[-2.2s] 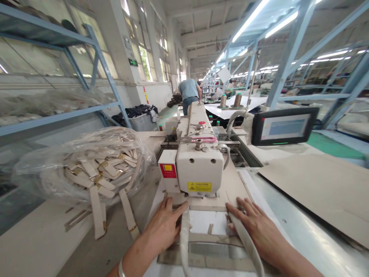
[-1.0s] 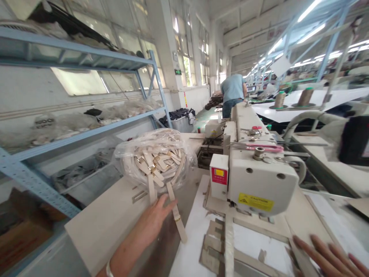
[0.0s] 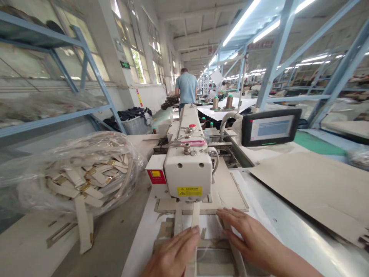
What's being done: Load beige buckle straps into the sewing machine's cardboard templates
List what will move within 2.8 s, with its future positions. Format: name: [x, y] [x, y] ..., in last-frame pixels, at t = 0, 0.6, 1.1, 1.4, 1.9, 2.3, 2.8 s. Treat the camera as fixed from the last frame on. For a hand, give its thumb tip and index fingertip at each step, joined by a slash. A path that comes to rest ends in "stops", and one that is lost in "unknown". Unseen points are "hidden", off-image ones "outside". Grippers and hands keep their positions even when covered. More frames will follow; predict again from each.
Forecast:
beige buckle strap: [194, 227] [206, 242] [209, 255] [204, 250] [203, 256] [199, 261] [199, 262]
left hand: [183, 263]/[199, 239] [194, 236]/[210, 216] [197, 241]/[209, 220] [191, 240]/[209, 220] [191, 243]/[205, 224] [187, 249]/[201, 228] [190, 245]/[201, 226]
right hand: [226, 229]/[215, 213] [207, 218]/[197, 205] [208, 217]/[198, 207] [207, 217]/[197, 207] [204, 223]/[194, 212] [204, 226]/[191, 215] [212, 225]/[195, 211]

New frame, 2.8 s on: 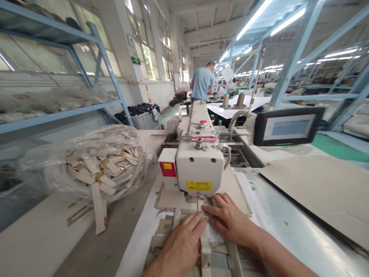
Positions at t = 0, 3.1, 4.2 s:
right hand: [218, 221]/[202, 206] [246, 226]/[236, 208] [236, 215]/[228, 199]

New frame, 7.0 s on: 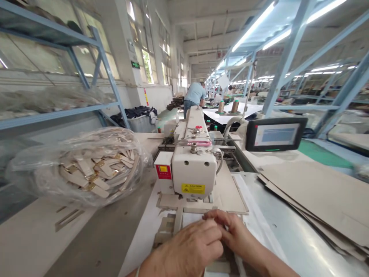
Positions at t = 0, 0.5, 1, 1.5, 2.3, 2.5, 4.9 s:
beige buckle strap: [204, 222] [203, 248] [207, 247] [206, 251] [197, 256] [201, 260] hidden
left hand: [215, 254]/[220, 254] [199, 219]/[209, 210] [199, 218]/[207, 207] [197, 221]/[206, 209] [188, 231]/[200, 216] [190, 234]/[203, 218] unknown
right hand: [210, 225]/[203, 221] [206, 207]/[198, 204] [207, 212]/[199, 204] [210, 216]/[200, 206] [203, 222]/[195, 210] [207, 226]/[198, 213] outside/[359, 227]

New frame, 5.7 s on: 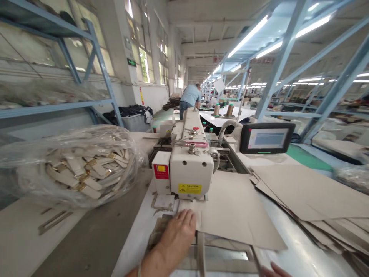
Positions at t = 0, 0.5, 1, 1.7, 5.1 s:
beige fabric panel: [231, 208] [218, 190] [216, 193] [219, 194] [220, 193]
long beige handle loop: [201, 252] [167, 237] [174, 232] [174, 231] [166, 230]
left hand: [186, 225]/[195, 216] [160, 209]/[170, 199] [152, 211]/[175, 203] [156, 210]/[177, 202] [109, 202]/[120, 196]

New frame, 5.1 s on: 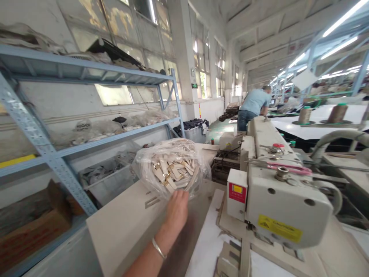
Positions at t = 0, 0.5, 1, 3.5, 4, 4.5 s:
beige buckle strap: [172, 187] [200, 213] outside outside outside outside
left hand: [184, 202]/[190, 199] [193, 207]/[197, 200] [269, 250]/[261, 245] outside outside outside

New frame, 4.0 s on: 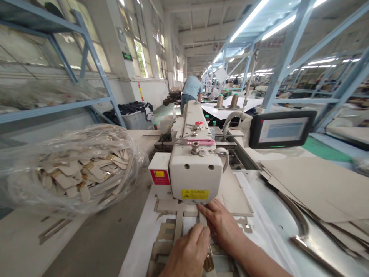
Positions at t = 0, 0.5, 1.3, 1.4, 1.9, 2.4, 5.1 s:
beige buckle strap: [207, 250] [209, 255] [207, 268] [205, 270] [204, 267] [200, 271] hidden
left hand: [198, 241]/[210, 234] [198, 243]/[211, 242] [194, 255]/[207, 257] [193, 254]/[206, 256] [201, 268]/[205, 268] [193, 253]/[202, 259] unknown
right hand: [205, 214]/[195, 206] [210, 214]/[200, 208] [209, 223]/[199, 214] [208, 223]/[199, 214] [207, 227]/[198, 219] [213, 227]/[197, 217] unknown

